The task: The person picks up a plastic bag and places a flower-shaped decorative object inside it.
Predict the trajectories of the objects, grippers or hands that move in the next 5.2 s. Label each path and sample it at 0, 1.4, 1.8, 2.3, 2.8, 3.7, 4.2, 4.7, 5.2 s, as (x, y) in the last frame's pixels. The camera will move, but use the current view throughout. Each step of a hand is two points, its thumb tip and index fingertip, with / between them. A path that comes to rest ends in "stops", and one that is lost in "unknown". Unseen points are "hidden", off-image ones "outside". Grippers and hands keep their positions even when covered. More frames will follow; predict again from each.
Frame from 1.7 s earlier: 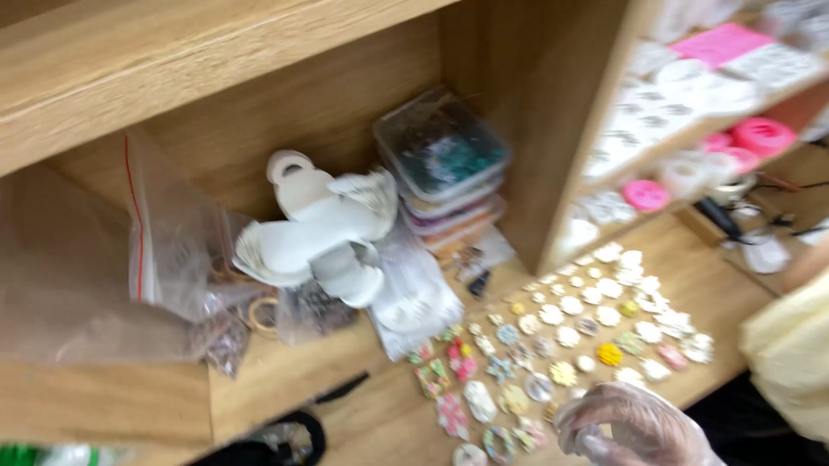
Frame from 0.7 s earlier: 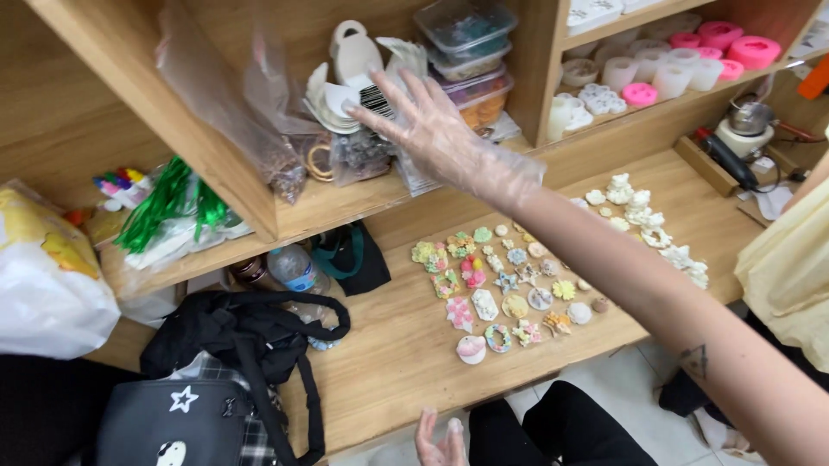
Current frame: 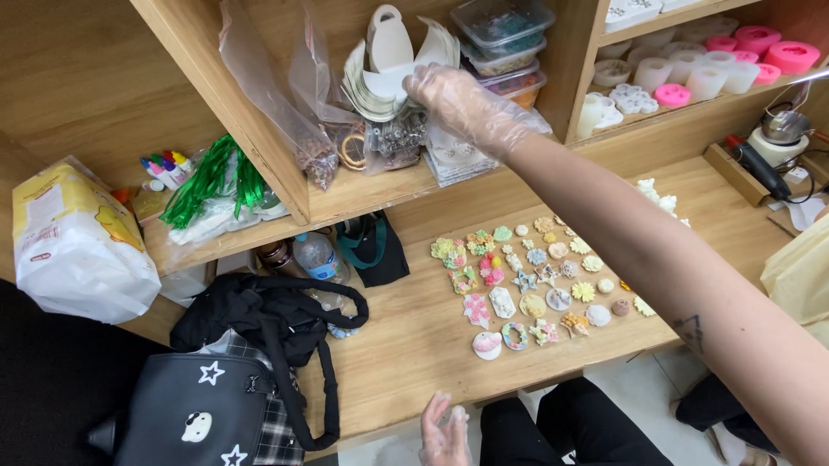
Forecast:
stack of white die-cut paper box blanks: (392, 78) (392, 325) (373, 329) (378, 313) stops
left hand: (457, 415)/(432, 399) (375, 346)/(384, 340) (360, 344)/(365, 358) (409, 379)/(409, 383) (411, 348)/(419, 341) (452, 299)/(459, 296) (439, 211)/(427, 193) (423, 153)/(414, 126) (423, 156)/(417, 131)
right hand: (438, 93)/(414, 85) (474, 384)/(458, 345) (543, 367)/(536, 340) (578, 301)/(579, 284) (549, 290)/(544, 274) (515, 192)/(513, 181) (461, 140)/(452, 120) (450, 145)/(453, 129) (458, 143)/(452, 131)

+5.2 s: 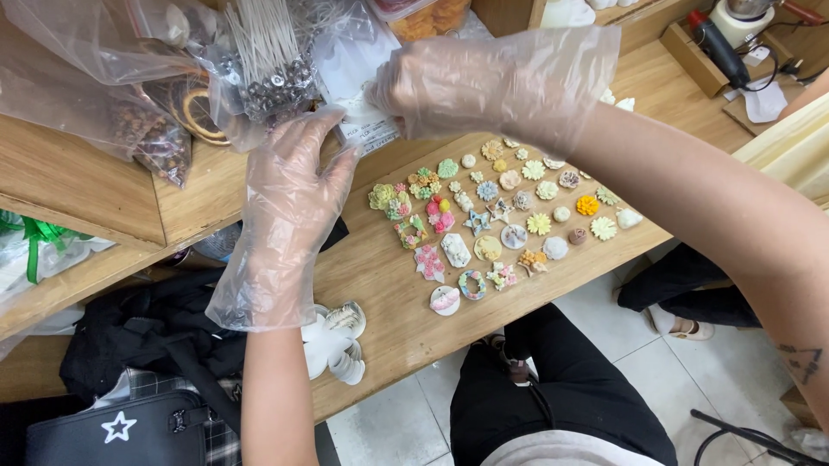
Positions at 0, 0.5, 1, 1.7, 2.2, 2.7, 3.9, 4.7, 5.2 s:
round white silicone mold: (359, 104) (362, 95) (356, 87) (353, 84) (351, 84) (353, 84) (357, 98) (360, 81) (361, 86)
left hand: (354, 154)/(337, 117) (357, 145)/(338, 107) (358, 145)/(344, 114) (356, 145)/(348, 117) (352, 146)/(348, 121) (350, 147)/(348, 121) (350, 154)/(355, 139) (354, 129)/(349, 127) (338, 133)/(350, 110)
right hand: (401, 119)/(391, 102) (401, 97)/(408, 87) (398, 92)/(408, 89) (406, 100)/(402, 95) (405, 102)/(397, 96) (407, 103)/(399, 99) (403, 131)/(410, 101) (403, 81)/(414, 68) (404, 97)/(398, 88)

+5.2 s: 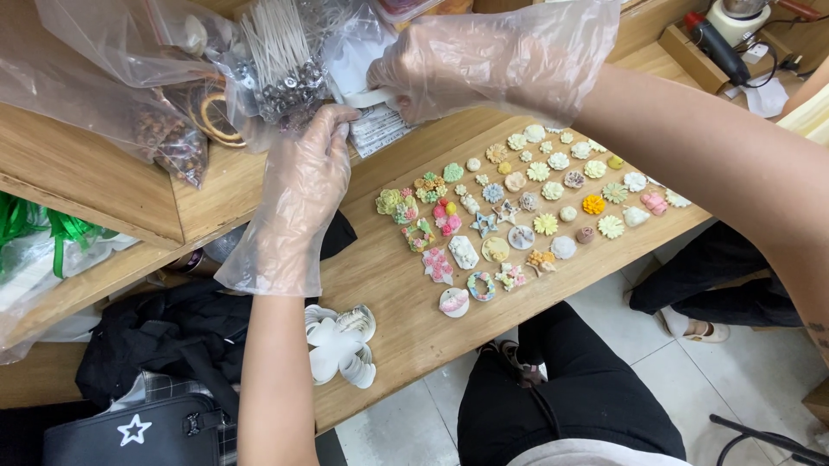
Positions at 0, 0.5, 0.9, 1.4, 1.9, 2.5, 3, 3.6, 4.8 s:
round white silicone mold: (361, 88) (363, 93) (361, 90) (361, 93) (353, 82) (348, 81) (350, 59) (349, 38) (384, 96)
small printed plastic bag: hidden hidden hidden hidden hidden hidden (357, 102) (310, 75) (300, 114)
left hand: (341, 134)/(352, 112) (356, 139)/(350, 115) (362, 140)/(352, 115) (353, 138)/(351, 122) (338, 131)/(337, 118) (335, 131)/(326, 109) (341, 130)/(336, 110) (290, 115)/(282, 103) (292, 171)/(291, 170)
right hand: (403, 97)/(397, 89) (402, 105)/(401, 89) (400, 101)/(387, 89) (401, 104)/(387, 93) (389, 96)/(376, 82) (388, 102)/(362, 74) (394, 94)/(371, 58) (393, 61)/(374, 32) (424, 110)/(392, 94)

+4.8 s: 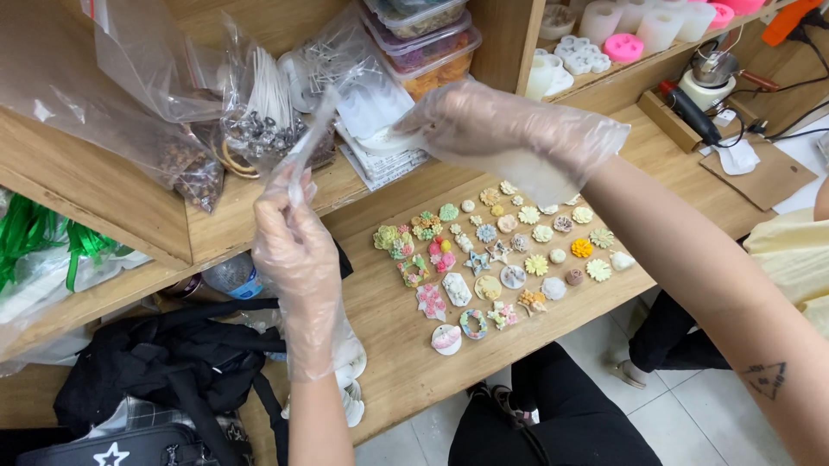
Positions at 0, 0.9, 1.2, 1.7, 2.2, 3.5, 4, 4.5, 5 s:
small printed plastic bag: (307, 142) (453, 316) (456, 308) (415, 325) (382, 303) (382, 295) (368, 294) (369, 290) (346, 277)
left hand: (295, 194)/(294, 193) (443, 365)/(437, 363) (447, 370)/(412, 340) (408, 336)/(403, 329) (377, 310)/(373, 323) (408, 314)/(380, 298) (375, 319)/(368, 299) (369, 302)/(366, 307) (353, 299)/(348, 294)
right hand: (422, 144)/(393, 129) (459, 302)/(447, 298) (463, 298)/(458, 291) (491, 299)/(490, 297) (561, 290)/(558, 289) (613, 253)/(606, 256) (599, 259)/(593, 262) (593, 271)/(586, 276) (575, 305)/(570, 310)

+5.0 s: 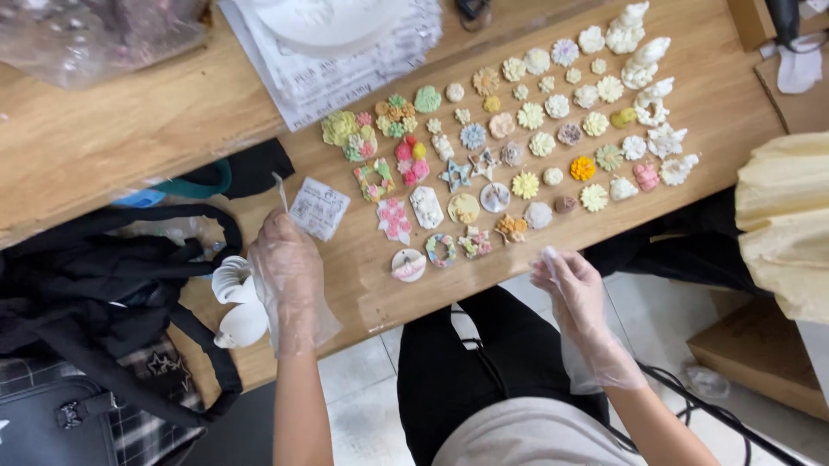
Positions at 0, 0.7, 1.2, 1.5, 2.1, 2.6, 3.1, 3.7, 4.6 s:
small printed plastic bag: (281, 194) (333, 276) (457, 342) (484, 363) (478, 344) (495, 311) (491, 297) (469, 304) (495, 357)
small printed plastic bag: hidden hidden hidden hidden hidden (284, 238) (298, 230) (312, 236) (312, 236)
left hand: (291, 223)/(284, 217) (295, 287)/(307, 298) (407, 344)/(410, 346) (448, 359)/(456, 351) (440, 341)/(457, 342) (300, 268)/(275, 240) (347, 232)/(317, 212) (460, 313)/(464, 293) (470, 344)/(475, 331)
right hand: (553, 253)/(546, 257) (550, 271)/(543, 276) (513, 331)/(487, 312) (504, 348)/(493, 342) (504, 319)/(502, 313) (524, 297)/(522, 292) (520, 281)/(517, 279) (508, 310)/(511, 279) (533, 321)/(525, 308)

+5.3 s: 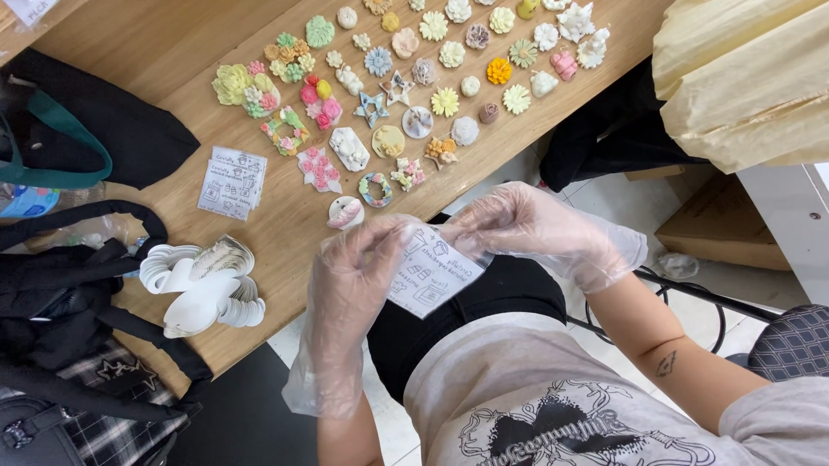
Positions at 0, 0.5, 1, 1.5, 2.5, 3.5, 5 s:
small printed plastic bag: (431, 269) (434, 219) (398, 207) (393, 207) (372, 221) (393, 221) (400, 213)
left hand: (406, 232)/(411, 222) (422, 208)/(394, 177) (446, 242)/(388, 203) (402, 216)/(345, 194) (387, 242)/(333, 210) (397, 242)/(353, 202) (356, 212)/(368, 183)
right hand: (472, 249)/(448, 235) (453, 218)/(457, 212) (436, 239)/(428, 216) (419, 253)/(408, 231) (407, 246)/(399, 225) (429, 235)/(434, 231) (449, 234)/(442, 213)

